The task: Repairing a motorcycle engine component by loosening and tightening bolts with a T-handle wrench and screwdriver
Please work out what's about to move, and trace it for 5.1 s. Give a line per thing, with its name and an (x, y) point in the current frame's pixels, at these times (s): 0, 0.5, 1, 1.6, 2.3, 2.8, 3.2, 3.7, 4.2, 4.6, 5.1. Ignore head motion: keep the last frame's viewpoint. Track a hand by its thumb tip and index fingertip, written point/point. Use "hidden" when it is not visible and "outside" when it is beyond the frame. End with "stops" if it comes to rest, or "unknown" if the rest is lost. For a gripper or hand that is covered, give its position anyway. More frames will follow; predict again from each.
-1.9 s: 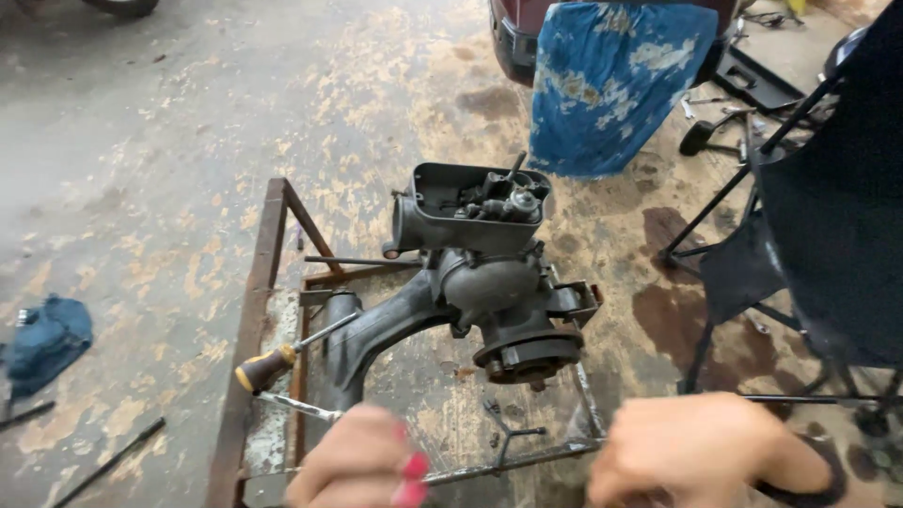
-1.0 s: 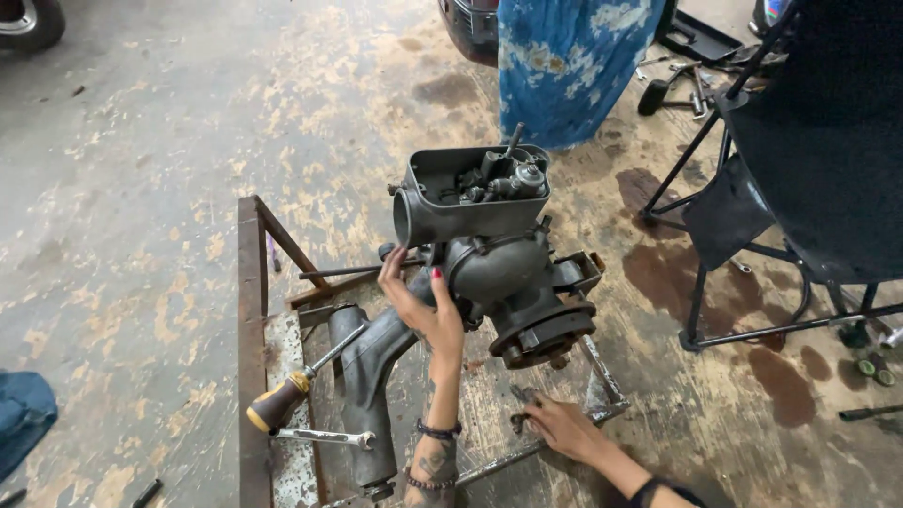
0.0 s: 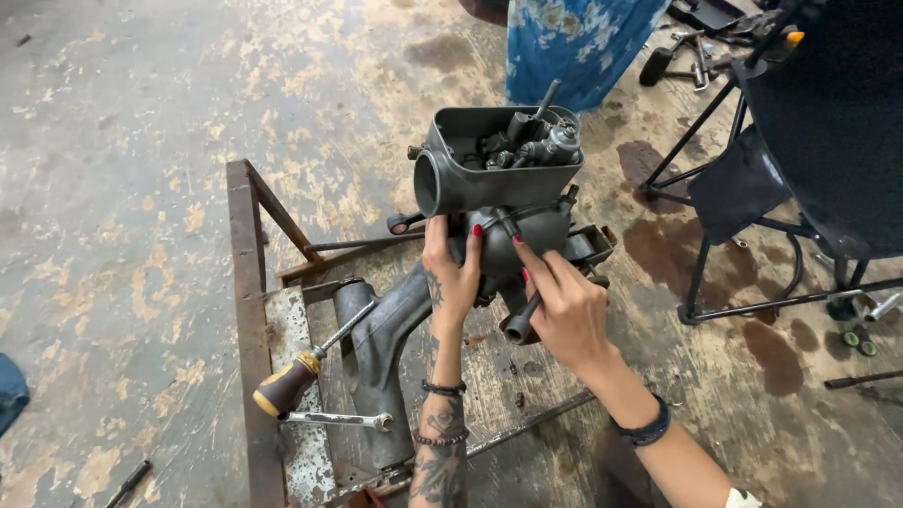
black Y-shaped socket wrench: (538, 286) (526, 289) (518, 306) (511, 438) (590, 364) (611, 352) (607, 364) (607, 368) (603, 369) (602, 370) (671, 343)
small steel bolt: hidden hidden hidden hidden (515, 359) (517, 362) (537, 379) (606, 329) (578, 327) (540, 313) (593, 244)
left hand: (478, 228)/(452, 204) (470, 233)/(445, 210) (474, 235)/(443, 202) (460, 256)/(450, 231) (521, 373)/(515, 354) (520, 368)/(519, 362) (532, 384)/(537, 382) (610, 337)/(594, 339) (577, 336)/(576, 329) (541, 321)/(537, 312) (599, 256)/(596, 251)
right hand: (528, 268)/(513, 245) (522, 258)/(517, 249) (531, 263)/(513, 251) (499, 433)/(490, 423) (577, 383)/(580, 376) (590, 377)/(594, 368) (595, 387)/(593, 373) (595, 390)/(594, 380) (594, 390)/(595, 382) (594, 390)/(594, 383) (655, 349)/(664, 328)

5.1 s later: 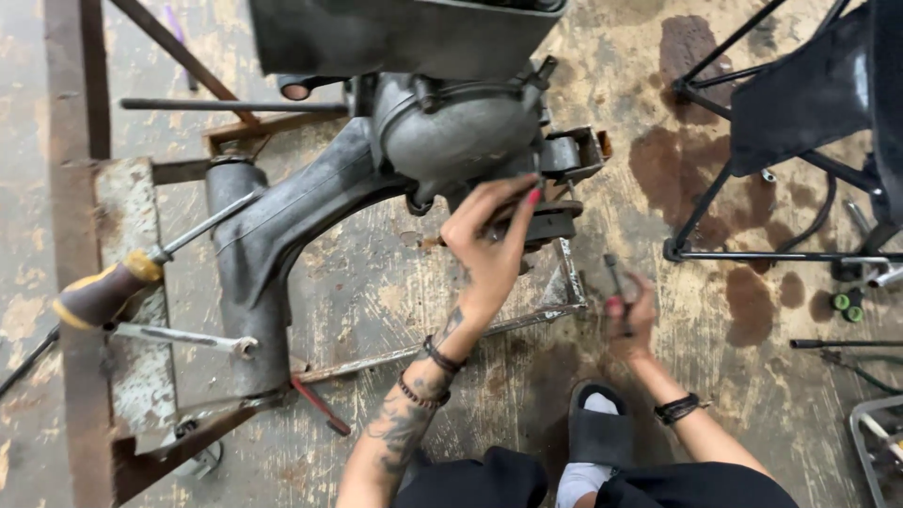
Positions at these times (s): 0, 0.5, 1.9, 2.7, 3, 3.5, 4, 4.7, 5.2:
black Y-shaped socket wrench: (622, 299) (698, 258) (582, 227) (575, 224) (574, 224) (568, 216) (557, 218) (564, 223) (566, 219)
small steel bolt: (536, 172) (548, 134) (546, 116) (542, 123) (542, 122) (539, 112) stops
left hand: (542, 191)/(536, 183) (545, 160)/(541, 147) (535, 149)/(523, 166) (516, 152)/(539, 145) (506, 155)/(539, 145) (503, 159)/(540, 145) (548, 164)/(554, 163) (555, 164)/(565, 160) (559, 177)/(560, 168)
right hand: (610, 294)/(628, 272) (709, 252)/(711, 216) (571, 216)/(571, 211) (566, 212)/(567, 209) (565, 213)/(566, 209) (556, 203)/(556, 202) (549, 191)/(566, 178) (584, 230)/(591, 230) (593, 225)/(643, 198)

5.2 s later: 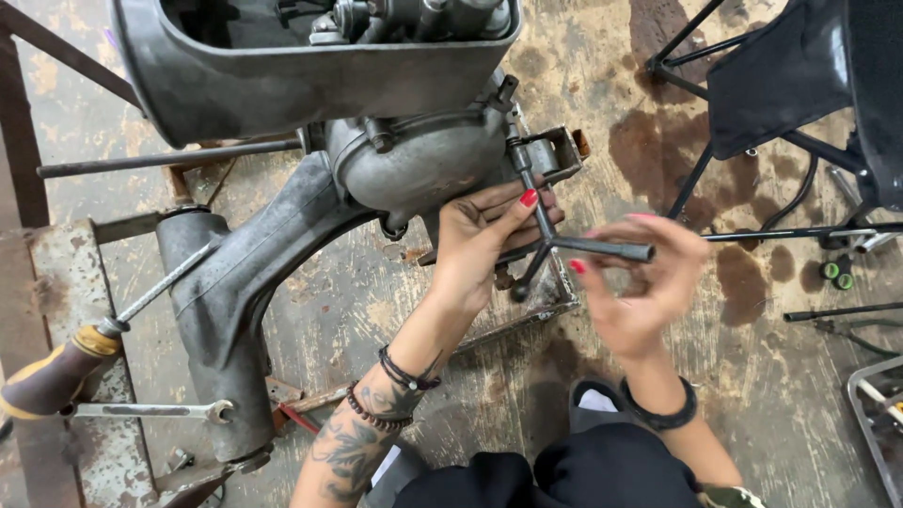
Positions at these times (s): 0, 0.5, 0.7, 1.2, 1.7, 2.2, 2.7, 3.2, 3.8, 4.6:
black Y-shaped socket wrench: (549, 240) (544, 242) (554, 244) (549, 237) (549, 237) (546, 239) (565, 239) (549, 238) (546, 237) (529, 235)
left hand: (538, 195)/(539, 181) (534, 191)/(538, 183) (537, 184)/(539, 183) (536, 187)/(548, 187) (531, 181)/(547, 178) (539, 176)/(536, 185) (547, 190)/(548, 175) (534, 189)/(537, 178) (524, 187)/(520, 178) (516, 175)/(513, 179)
right hand: (578, 248)/(628, 217) (577, 246)/(587, 247) (560, 252)/(573, 251) (611, 248)/(623, 239) (577, 256)/(588, 256) (573, 248)/(589, 233) (555, 241)/(577, 240) (591, 236)/(612, 242) (586, 267)/(614, 248) (475, 308)/(492, 302)

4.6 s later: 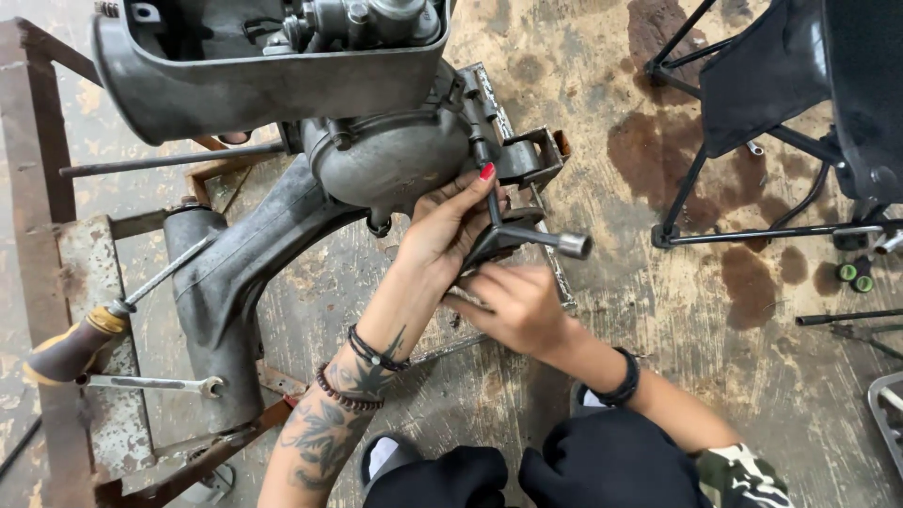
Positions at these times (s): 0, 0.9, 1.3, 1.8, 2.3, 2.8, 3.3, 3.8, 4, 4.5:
black Y-shaped socket wrench: (499, 229) (509, 230) (506, 228) (501, 229) (508, 234) (488, 235) (499, 236) (508, 233) (496, 237) (483, 240)
left hand: (489, 173)/(490, 178) (495, 176)/(484, 172) (421, 243)/(443, 205) (519, 279)/(523, 284) (465, 275)/(480, 269) (488, 286)/(482, 243) (499, 266)/(490, 245) (474, 261)/(472, 252) (481, 239)/(474, 223) (485, 282)/(461, 252)
right hand: (444, 297)/(461, 291) (508, 228)/(492, 216) (491, 227)/(498, 228) (476, 228)/(490, 218) (518, 239)/(530, 225) (503, 238)/(503, 248) (499, 236)/(507, 222) (551, 244)/(550, 239) (519, 252)/(528, 225) (478, 237)/(478, 231)

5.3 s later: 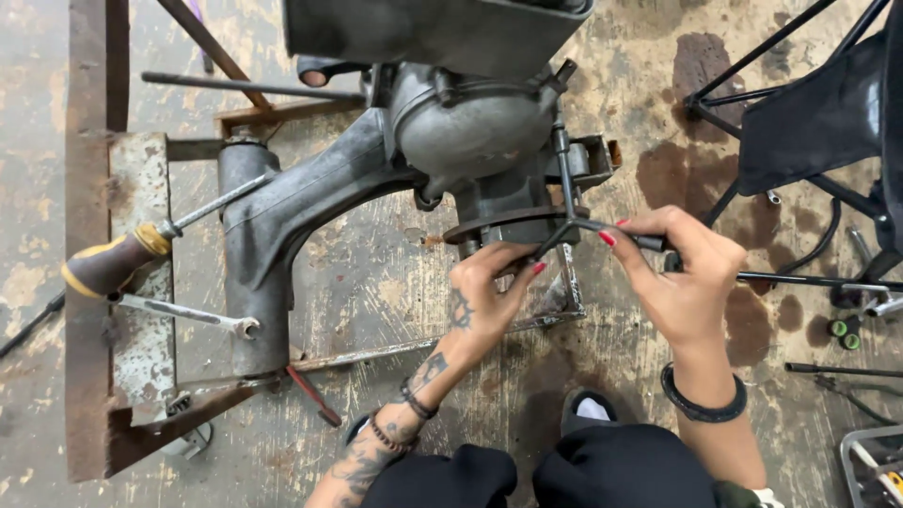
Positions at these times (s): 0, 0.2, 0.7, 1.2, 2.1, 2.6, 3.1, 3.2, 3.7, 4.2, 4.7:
black Y-shaped socket wrench: (571, 222) (568, 222) (570, 228) (565, 225) (566, 221) (547, 219) (568, 220) (567, 216) (561, 213) (563, 214) (548, 218)
left hand: (538, 263)/(534, 248) (523, 265)/(520, 247) (630, 252)/(622, 236) (570, 269)/(557, 232) (550, 234)/(553, 213) (552, 212)/(524, 134) (574, 240)/(539, 207) (548, 249)/(527, 239) (545, 260)/(534, 250) (504, 261)/(491, 254) (538, 239)/(517, 220)
right hand: (608, 227)/(624, 232) (604, 232)/(615, 232) (538, 258)/(554, 225) (543, 237)/(555, 228) (594, 240)/(604, 235) (526, 245)/(580, 200) (566, 220)/(560, 203) (557, 219)/(557, 204) (621, 275)/(660, 219) (632, 243)/(639, 235) (548, 255)/(557, 254)

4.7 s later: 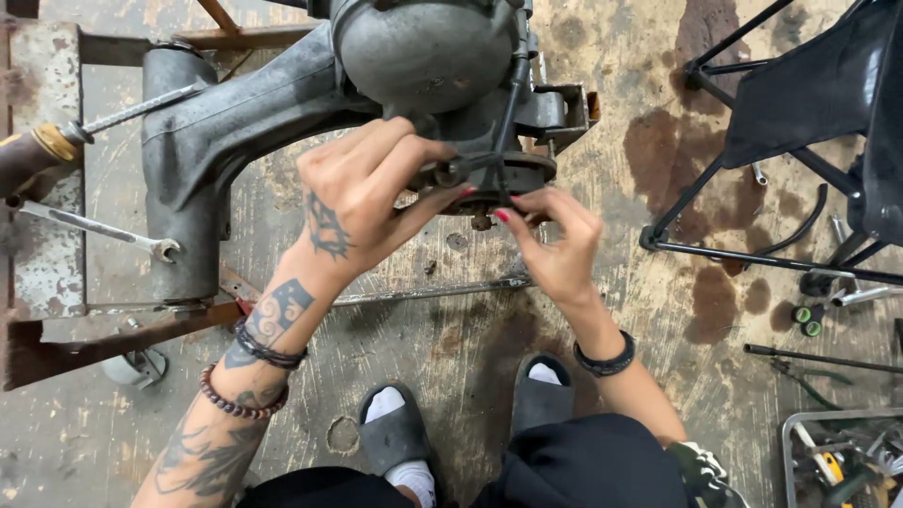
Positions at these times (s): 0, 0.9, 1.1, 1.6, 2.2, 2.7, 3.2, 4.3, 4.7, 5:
black Y-shaped socket wrench: (495, 162) (513, 163) (513, 163) (515, 158) (504, 163) (516, 159) (512, 157) (533, 155) (533, 154) (515, 159)
left hand: (469, 178)/(447, 155) (521, 173)/(503, 122) (506, 174)/(509, 130) (504, 165)/(483, 144) (516, 184)/(486, 158) (511, 182)/(511, 163) (491, 172)/(490, 159) (549, 159)/(531, 141) (520, 186)/(517, 172) (491, 174)/(483, 162)
right hand: (501, 208)/(510, 208) (479, 203)/(474, 199) (486, 218)/(490, 213) (564, 199)/(604, 179) (511, 208)/(530, 208) (549, 199)/(627, 124) (562, 181)/(570, 190) (540, 173)/(551, 152) (562, 149)/(565, 149) (553, 176)/(553, 179)

